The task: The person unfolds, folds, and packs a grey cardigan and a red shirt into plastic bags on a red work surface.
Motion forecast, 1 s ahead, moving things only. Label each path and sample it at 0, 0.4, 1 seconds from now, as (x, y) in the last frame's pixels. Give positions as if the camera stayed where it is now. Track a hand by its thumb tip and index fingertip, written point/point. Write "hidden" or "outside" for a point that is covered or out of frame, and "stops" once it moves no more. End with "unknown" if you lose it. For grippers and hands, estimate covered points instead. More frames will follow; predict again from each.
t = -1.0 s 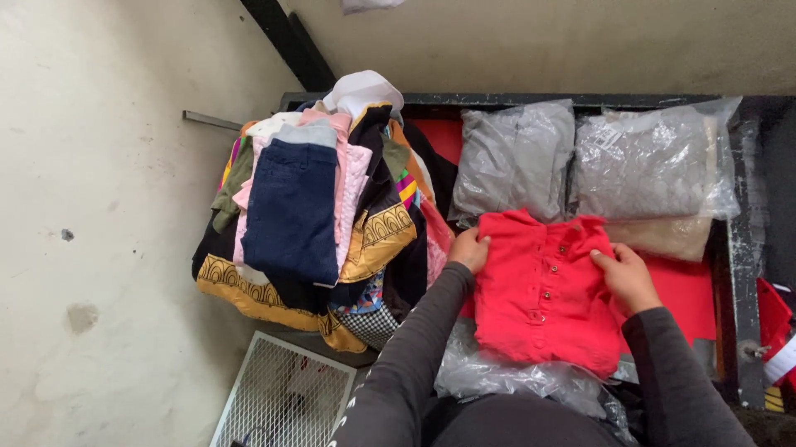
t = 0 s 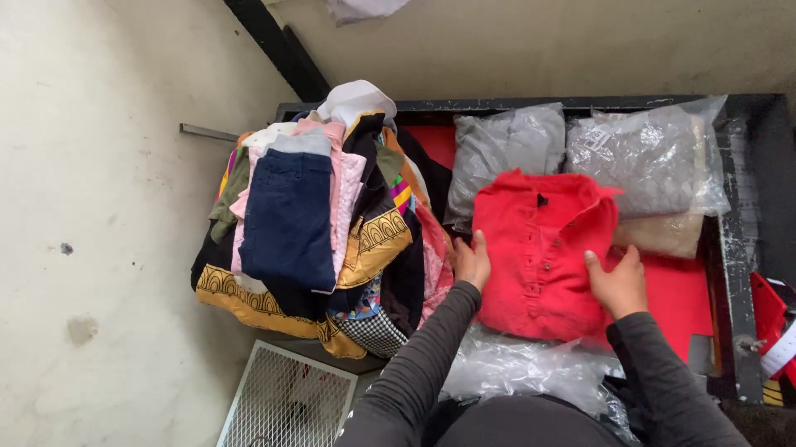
left hand: (481, 231)/(467, 238) (486, 294)/(483, 303) (496, 259)/(491, 257)
right hand: (586, 254)/(623, 249) (584, 322)/(597, 317) (599, 279)/(601, 279)

